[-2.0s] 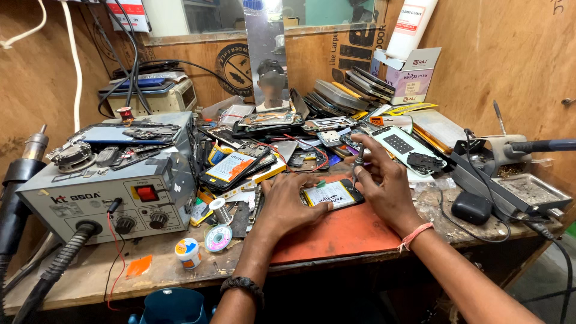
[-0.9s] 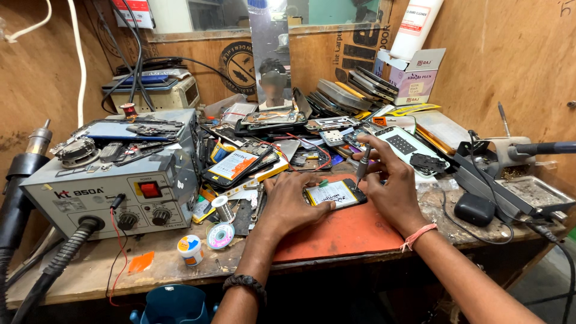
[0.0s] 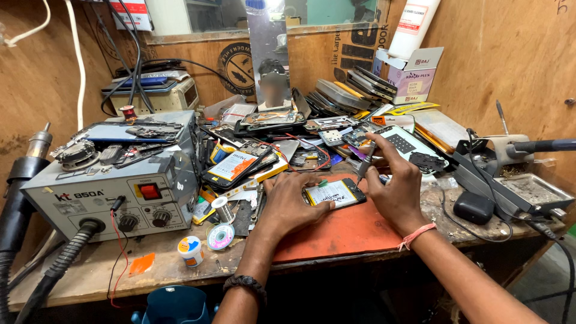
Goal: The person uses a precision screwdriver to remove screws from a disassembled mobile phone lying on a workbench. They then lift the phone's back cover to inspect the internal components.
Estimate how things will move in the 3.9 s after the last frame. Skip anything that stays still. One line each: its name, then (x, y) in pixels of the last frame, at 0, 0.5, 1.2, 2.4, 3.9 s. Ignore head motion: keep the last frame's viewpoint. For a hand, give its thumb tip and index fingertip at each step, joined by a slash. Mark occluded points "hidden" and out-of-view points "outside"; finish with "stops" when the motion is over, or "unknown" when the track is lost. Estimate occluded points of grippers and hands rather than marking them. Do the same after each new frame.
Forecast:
right hand: (373, 165)/(368, 132) (356, 169)/(359, 135) (353, 167)/(356, 137) (365, 168)/(361, 133) (363, 171)/(361, 133)

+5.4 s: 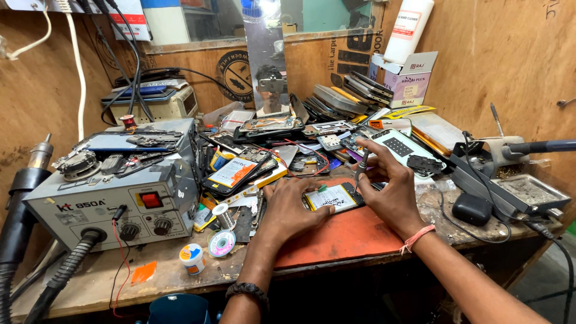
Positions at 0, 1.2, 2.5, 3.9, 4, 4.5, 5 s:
left hand: (332, 214)/(317, 188) (333, 215)/(317, 189) (333, 214)/(317, 188) (333, 213)/(316, 189) (333, 214)/(316, 189) (333, 215)/(316, 189) (307, 170)/(316, 193)
right hand: (361, 175)/(359, 139) (356, 172)/(360, 137) (355, 175)/(358, 138) (353, 172)/(353, 141) (360, 171)/(352, 140) (359, 171)/(352, 144) (362, 168)/(370, 137)

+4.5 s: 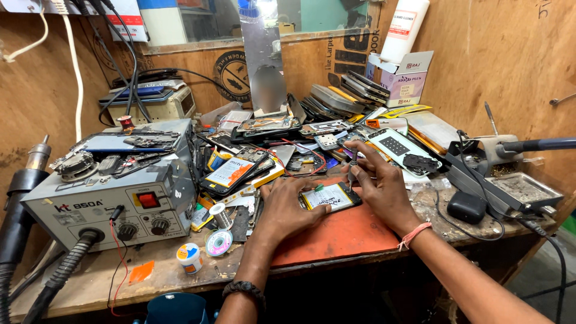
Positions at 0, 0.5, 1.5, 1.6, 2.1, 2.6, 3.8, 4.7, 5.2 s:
precision screwdriver: (352, 169) (363, 163) (324, 208) (323, 208) (329, 190) (360, 174) (366, 165) (369, 163) (373, 161)
left hand: (328, 212)/(312, 187) (302, 168)/(312, 191) (298, 165)/(313, 186) (297, 165)/(314, 184) (299, 166)/(313, 181) (356, 213)/(352, 201) (334, 207)/(313, 173) (339, 210)/(321, 174) (339, 198)/(328, 170)
right hand: (354, 169)/(347, 143) (358, 166)/(365, 135) (337, 204)/(339, 202) (336, 205)/(336, 204) (343, 186)/(341, 183) (364, 172)/(369, 158) (368, 162)/(384, 146) (375, 159)/(387, 146) (380, 157)/(392, 145)

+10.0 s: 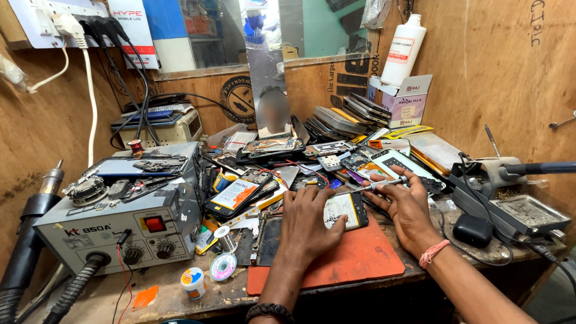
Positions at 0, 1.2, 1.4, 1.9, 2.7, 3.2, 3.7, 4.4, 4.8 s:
precision screwdriver: (377, 184) (383, 181) (382, 181) (382, 180) (379, 179) (378, 179) (377, 179) (373, 179) (365, 182)
left hand: (342, 220)/(330, 194) (343, 218)/(351, 193) (344, 219)/(354, 195) stops
right hand: (383, 184)/(394, 168) (386, 180)/(400, 165) (385, 181)/(400, 160) (379, 180)/(395, 159) (374, 181)/(392, 156) (373, 181)/(391, 155) (371, 181)/(389, 155) (365, 183)/(383, 155) (365, 184)/(380, 145)

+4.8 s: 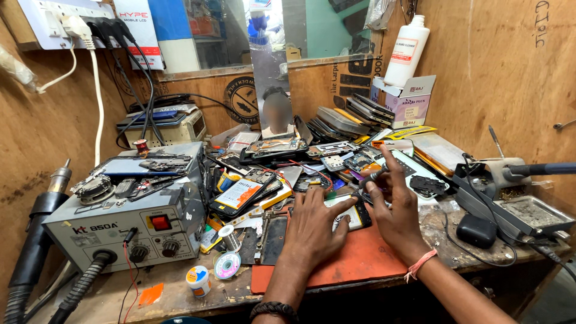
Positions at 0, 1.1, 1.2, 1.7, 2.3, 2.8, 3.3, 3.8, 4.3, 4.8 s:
opened phone with white battery: (332, 214) (336, 225) stops
left hand: (347, 222)/(355, 198) (360, 238)/(349, 219) (361, 238)/(349, 219) (360, 237)/(349, 218) (342, 240)/(346, 215) (332, 216)/(335, 204) (327, 217)/(331, 204) stops
right hand: (369, 184)/(384, 145) (355, 189)/(357, 158) (352, 187)/(356, 155) (359, 185)/(360, 154) (355, 187)/(361, 156) (366, 186)/(362, 154) (356, 186)/(358, 155) (353, 187)/(358, 155) (365, 186)/(362, 155) (357, 187)/(361, 156)

